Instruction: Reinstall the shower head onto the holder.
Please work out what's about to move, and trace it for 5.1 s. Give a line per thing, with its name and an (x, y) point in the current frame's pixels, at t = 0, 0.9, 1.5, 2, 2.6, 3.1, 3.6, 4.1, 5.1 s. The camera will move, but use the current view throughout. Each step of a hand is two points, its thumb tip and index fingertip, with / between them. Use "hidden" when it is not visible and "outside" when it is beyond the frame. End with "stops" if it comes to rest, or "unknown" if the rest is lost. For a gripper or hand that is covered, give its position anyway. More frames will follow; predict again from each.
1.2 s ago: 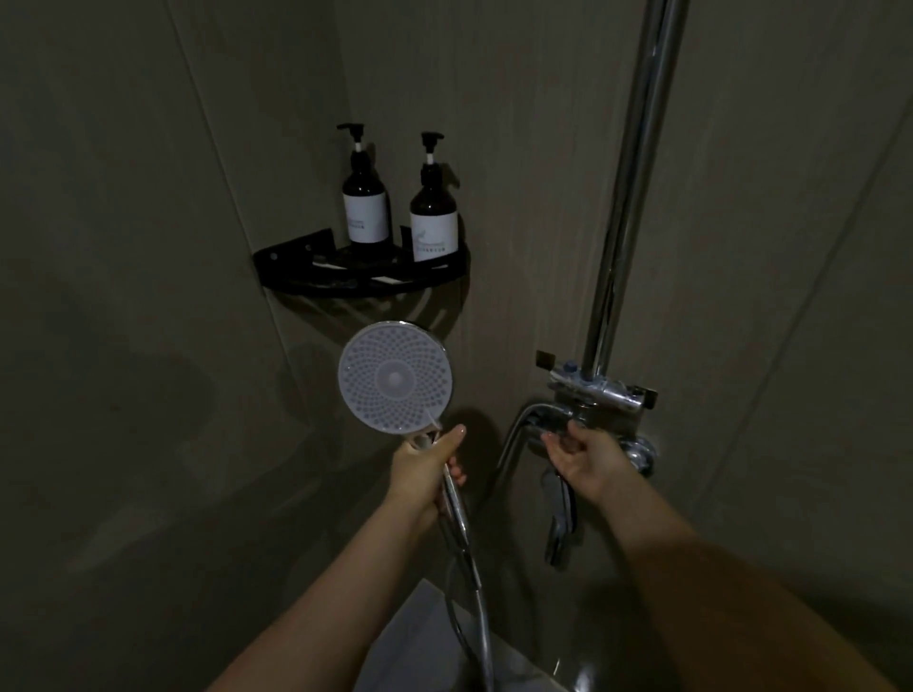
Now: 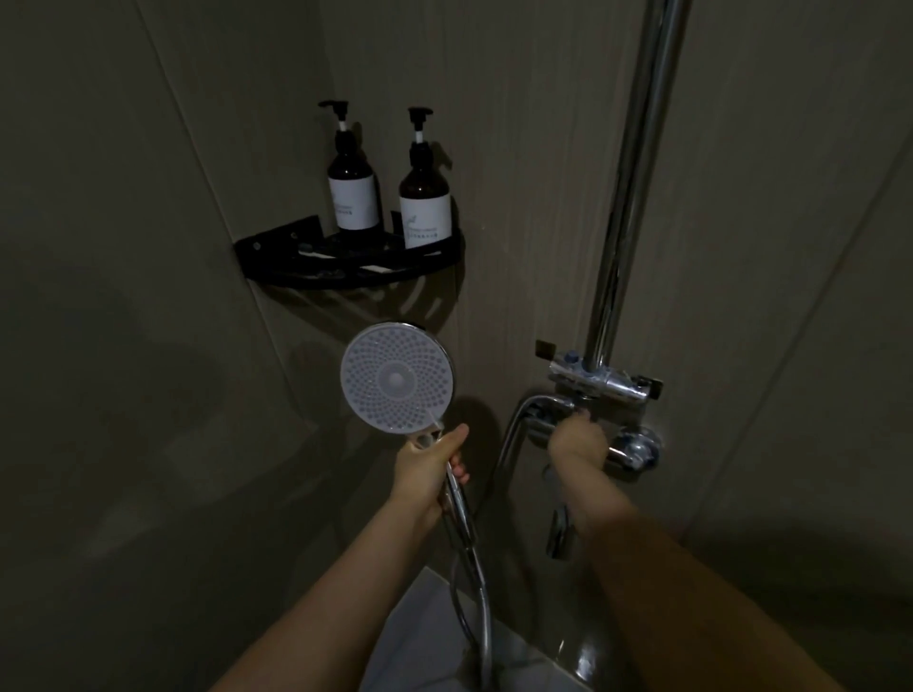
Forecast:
round chrome handheld shower head: (405, 398) (399, 406) (398, 427) (400, 437) (385, 441) (364, 442) (347, 447) (346, 446) (390, 424)
left hand: (468, 430)/(457, 440) (433, 458)/(435, 446) (421, 491)/(411, 487) (414, 499)/(404, 498) (393, 505)/(389, 500) (375, 512)/(372, 503) (354, 518)/(352, 506) (357, 518)/(353, 505) (396, 491)/(396, 481)
right hand: (583, 420)/(579, 420) (592, 453)/(585, 464) (565, 500)/(564, 509) (564, 495)/(561, 510) (476, 426)/(464, 434) (450, 415)/(442, 421) (431, 411)/(419, 416) (429, 407)/(414, 412) unknown

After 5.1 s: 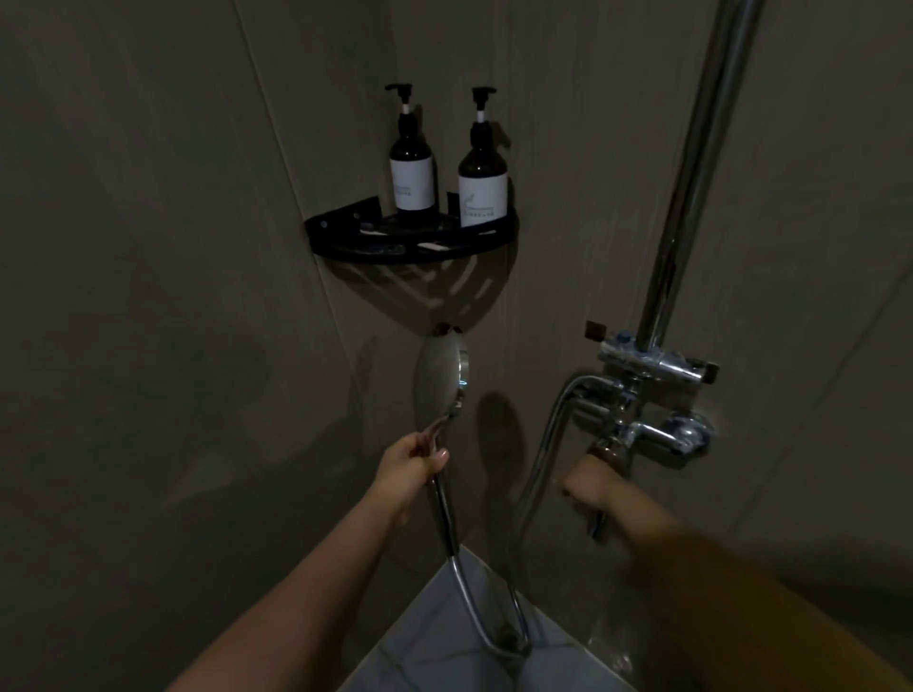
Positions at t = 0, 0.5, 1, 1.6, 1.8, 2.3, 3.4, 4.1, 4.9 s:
round chrome handheld shower head: (441, 394) (456, 385) (544, 329) (799, 209) (833, 196) (800, 195) (896, 145) (799, 196) (787, 224)
left hand: (445, 456)/(445, 447) (457, 445)/(466, 424) (543, 382)/(560, 382) (724, 444)/(731, 440) (740, 421)/(756, 430) (712, 404)/(723, 408) (689, 402)/(696, 403) (693, 403)/(699, 406) (699, 413)/(708, 419)

